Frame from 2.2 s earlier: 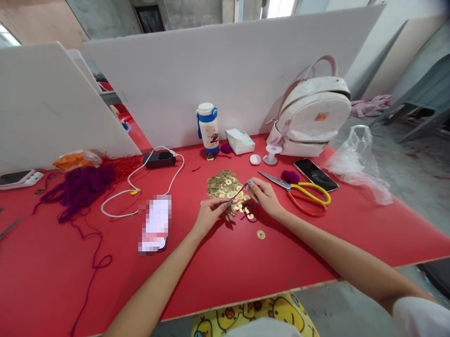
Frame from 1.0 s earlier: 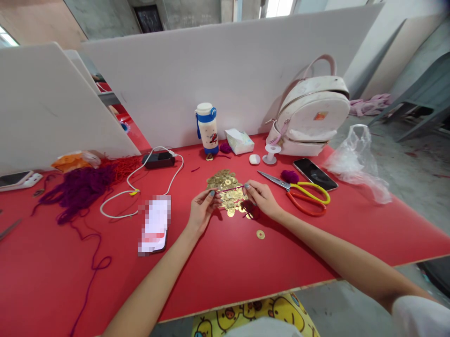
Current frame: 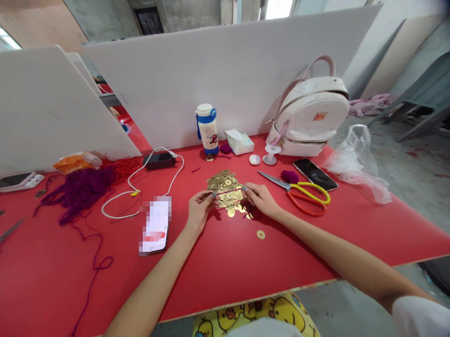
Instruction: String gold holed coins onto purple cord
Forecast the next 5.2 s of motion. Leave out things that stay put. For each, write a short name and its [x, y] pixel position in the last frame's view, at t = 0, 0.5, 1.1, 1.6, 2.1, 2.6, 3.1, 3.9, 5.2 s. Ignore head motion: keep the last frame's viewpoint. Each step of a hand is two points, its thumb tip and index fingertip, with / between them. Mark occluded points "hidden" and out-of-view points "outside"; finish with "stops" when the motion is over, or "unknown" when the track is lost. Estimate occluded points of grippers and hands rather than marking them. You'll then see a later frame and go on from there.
purple cord with threaded gold coin: [229, 192] [234, 191] [232, 199] [231, 200] [225, 200] [228, 206] [243, 200] [233, 197] [232, 202]
left hand: [216, 194]/[213, 194] [222, 196]/[219, 197] [228, 202]/[226, 201] [228, 201]/[225, 201] [220, 195]/[217, 197] [226, 202]/[223, 204] [229, 221]/[226, 221] [218, 195]/[214, 196] [225, 203]/[226, 203]
right hand: [243, 188]/[247, 199] [248, 184]/[250, 195] [235, 201]/[230, 201] [238, 199]/[233, 200] [235, 205]/[232, 206] [233, 208]/[230, 209] [263, 167]/[256, 164] [252, 180]/[244, 178] [242, 193]/[235, 192]

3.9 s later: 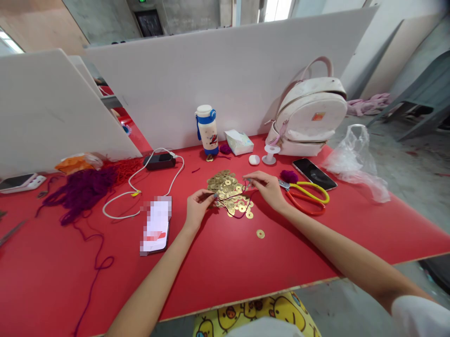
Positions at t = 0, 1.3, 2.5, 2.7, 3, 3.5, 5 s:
purple cord with threaded gold coin: [233, 197] [232, 202] [231, 204] [229, 204] [231, 204] [232, 203] [232, 207]
left hand: [218, 195]/[214, 196] [225, 203]/[226, 203] [227, 203]/[228, 205] [226, 202]/[227, 203] [225, 201]/[226, 202] [227, 203]/[228, 204] [231, 206]/[231, 207]
right hand: [252, 180]/[244, 178] [242, 193]/[235, 192] [233, 205]/[234, 202] [232, 204]/[233, 203] [235, 199]/[234, 198] [237, 194]/[235, 194] [232, 203]/[232, 199]

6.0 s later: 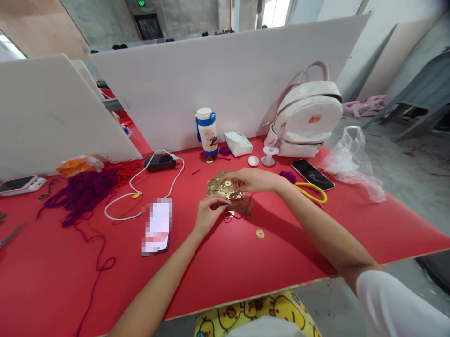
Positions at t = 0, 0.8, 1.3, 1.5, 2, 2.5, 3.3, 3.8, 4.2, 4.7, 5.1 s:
purple cord with threaded gold coin: [231, 200] [229, 182] [233, 180] [236, 180] [239, 179] [232, 185] [232, 175] [249, 169] [238, 181] [223, 187] [223, 185]
left hand: [228, 204]/[230, 204] [227, 195]/[224, 196] [233, 205]/[231, 206] [234, 205]/[231, 208] [228, 198]/[224, 199] [217, 189]/[213, 190] [213, 188]/[211, 187] [213, 189]/[211, 187] [214, 189]/[212, 187] [215, 188]/[213, 187] [217, 191]/[214, 187]
right hand: [236, 188]/[219, 186] [239, 148]/[230, 141] [248, 130]/[245, 130] [260, 122]/[256, 124] [263, 137]/[253, 139] [233, 158]/[235, 162] [260, 153]/[269, 161] [335, 102]/[315, 121] [259, 157]/[247, 149] [229, 182]/[224, 186] [224, 178]/[223, 182]

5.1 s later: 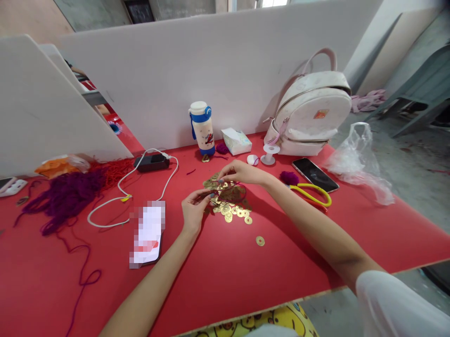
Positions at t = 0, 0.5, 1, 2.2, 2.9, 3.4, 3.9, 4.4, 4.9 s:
purple cord with threaded gold coin: [219, 188] [216, 191] [213, 190] stops
right hand: [220, 181]/[219, 186] [221, 188]/[222, 192] [223, 187]/[216, 191] [217, 187]/[212, 190] stops

